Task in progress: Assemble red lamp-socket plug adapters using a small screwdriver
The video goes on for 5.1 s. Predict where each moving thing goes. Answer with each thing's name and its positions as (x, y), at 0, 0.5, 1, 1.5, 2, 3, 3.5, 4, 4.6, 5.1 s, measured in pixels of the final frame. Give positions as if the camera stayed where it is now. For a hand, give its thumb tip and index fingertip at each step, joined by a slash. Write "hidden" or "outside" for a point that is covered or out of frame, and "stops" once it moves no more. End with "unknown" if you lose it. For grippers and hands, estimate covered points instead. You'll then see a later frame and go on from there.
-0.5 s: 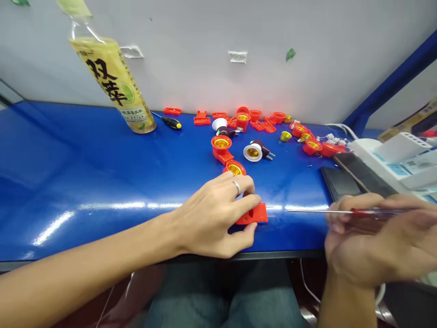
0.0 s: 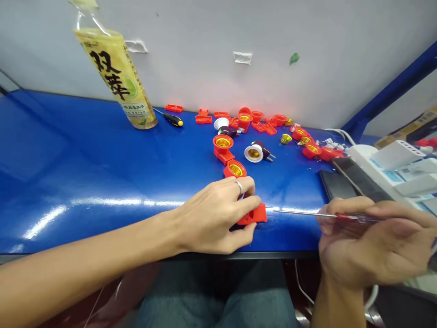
red-handled screwdriver: (338, 217) (286, 215) (265, 210) (263, 208) (258, 212) (267, 219) (295, 219) (317, 219) (316, 230) (308, 233)
red plug cover with holes: (252, 214) (253, 218) (249, 217) (249, 216) (249, 218) (254, 217) (241, 184) (239, 183) (249, 197) (249, 194)
red plug base with metal prongs: (256, 218) (256, 221) (253, 220) (252, 220) (252, 222) (257, 220) (244, 191) (243, 188) (255, 200) (254, 195)
left hand: (250, 218)/(256, 213) (256, 224)/(248, 216) (254, 230)/(250, 209) (252, 226)/(236, 213) (250, 224)/(236, 216) (260, 226)/(239, 217) (252, 168)/(227, 200) (245, 176)/(223, 202) (263, 216)/(236, 213) (262, 201)/(238, 216)
right hand: (413, 216)/(379, 212) (308, 219)/(293, 216) (269, 204)/(265, 200) (257, 194)/(257, 201) (254, 202)/(254, 209) (313, 206)/(288, 211) unknown

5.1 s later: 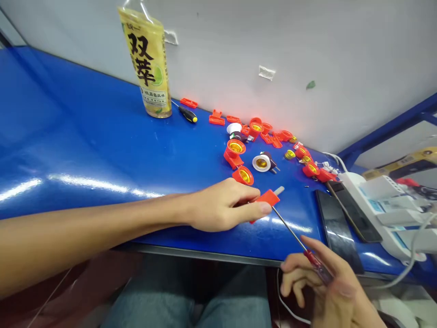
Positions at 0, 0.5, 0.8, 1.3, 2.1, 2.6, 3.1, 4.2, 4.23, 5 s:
red-handled screwdriver: (309, 246) (301, 248) (297, 249) (299, 245) (305, 241) (304, 239) stops

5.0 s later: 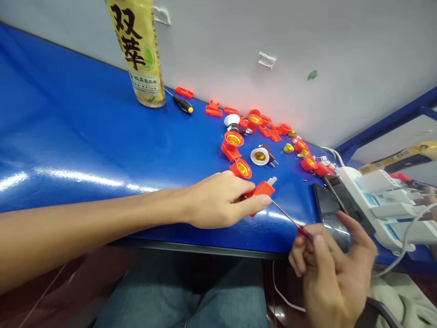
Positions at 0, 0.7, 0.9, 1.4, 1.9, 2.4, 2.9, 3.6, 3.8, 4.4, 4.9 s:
red-handled screwdriver: (302, 231) (303, 229) (302, 231) (303, 231) (306, 232) (300, 223) (298, 220) (303, 222) (319, 228) (300, 219) (301, 221)
red plug cover with holes: (260, 191) (260, 193) (260, 193) (260, 192) (260, 193) (251, 187) (246, 199) (248, 187) (250, 178) (251, 183) (251, 183)
red plug base with metal prongs: (264, 193) (264, 195) (264, 195) (264, 194) (265, 195) (255, 190) (248, 203) (251, 189) (253, 183) (253, 187) (254, 187)
left hand: (272, 201)/(244, 216) (271, 202)/(242, 214) (270, 203)/(243, 216) (271, 201)/(244, 216) (271, 199)/(245, 216) (261, 198)/(234, 202) (251, 206)/(230, 198) (255, 191)/(229, 196) (255, 170)/(228, 191) (256, 178)/(228, 197) (256, 181)/(231, 200)
right hand: (318, 229)/(338, 213) (313, 227)/(341, 211) (326, 226)/(338, 210) (338, 225)/(329, 208) (326, 226)/(331, 210) (308, 224)/(326, 212) (305, 222)/(308, 216) (310, 222)/(308, 222) (328, 224)/(317, 224) (310, 214)/(301, 218) (314, 222)/(332, 204)

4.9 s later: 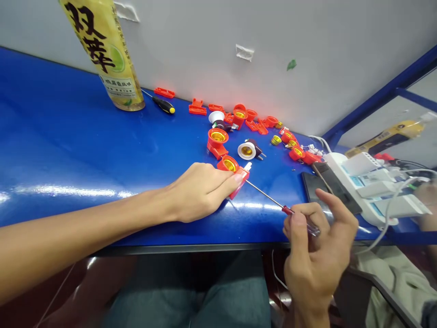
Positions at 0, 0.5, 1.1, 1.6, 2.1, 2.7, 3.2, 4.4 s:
red-handled screwdriver: (287, 210) (283, 211) (283, 211) (288, 208) (289, 211) (297, 216) (289, 208) (287, 206)
red plug cover with holes: (236, 179) (237, 179) (238, 178) (239, 182) (237, 191) (238, 175) stops
red plug base with metal prongs: (239, 183) (239, 182) (242, 180) (243, 183) (241, 194) (241, 177) (240, 179) (242, 181)
left hand: (240, 177)/(218, 198) (242, 178)/(222, 199) (242, 181)/(222, 197) (248, 184)/(220, 196) (241, 198)/(226, 186) (238, 179)/(221, 190) (236, 176)/(218, 193) (239, 178)/(223, 199)
right hand: (297, 210)/(314, 191) (315, 208)/(305, 194) (296, 213)/(304, 199) (289, 214)/(294, 205) (290, 217)/(294, 209) (305, 216)/(309, 214) (295, 209)/(298, 205) (303, 209)/(322, 196)

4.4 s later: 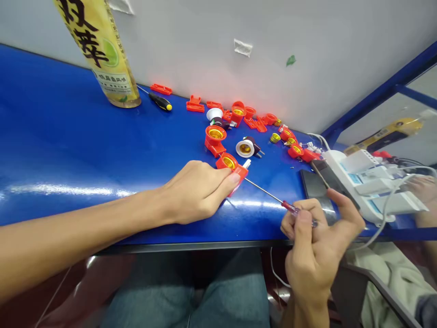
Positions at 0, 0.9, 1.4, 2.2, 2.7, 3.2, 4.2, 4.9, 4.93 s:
red-handled screwdriver: (285, 204) (280, 209) (279, 209) (278, 210) (283, 211) (294, 214) (316, 226) (303, 228) (296, 225)
red plug cover with holes: (236, 176) (237, 176) (236, 177) (235, 176) (237, 180) (236, 189) (243, 201) (239, 220) (240, 219)
red plug base with metal prongs: (239, 179) (239, 178) (239, 179) (239, 178) (240, 182) (238, 193) (245, 205) (243, 224) (243, 224)
left hand: (236, 176)/(220, 197) (235, 178)/(217, 198) (235, 181)/(216, 198) (237, 181)/(217, 198) (239, 184)/(218, 198) (240, 194)/(223, 184) (246, 211)/(228, 199) (235, 228)/(229, 217) (236, 228)/(229, 217)
right hand: (300, 207)/(320, 194) (308, 207)/(302, 193) (297, 204)/(303, 191) (293, 203)/(300, 189) (292, 210)/(309, 192) (294, 218)/(297, 210) (330, 223)/(328, 225) (320, 222)/(309, 226) (306, 219)/(298, 223)

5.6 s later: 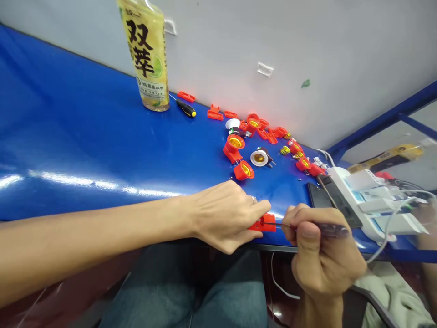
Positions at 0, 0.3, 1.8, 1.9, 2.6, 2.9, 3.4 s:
red-handled screwdriver: (295, 226) (289, 223) (340, 237) (296, 237) (227, 239) (241, 216) (235, 219)
red plug cover with holes: (262, 222) (258, 221) (214, 189) (213, 185) (215, 183) (219, 180) (223, 184)
red plug base with metal prongs: (266, 227) (261, 226) (257, 214) stops
left hand: (255, 231)/(251, 223) (252, 228)/(247, 222) (211, 194)/(214, 180) (210, 192)/(213, 177) (207, 191)/(214, 174) (216, 183)/(217, 204) (221, 189)/(213, 216)
right hand: (296, 222)/(291, 226) (290, 221)/(283, 228) (320, 229)/(319, 231) (280, 237)/(273, 225) (226, 221)/(222, 224) (226, 198)/(223, 200) (222, 198)/(224, 201)

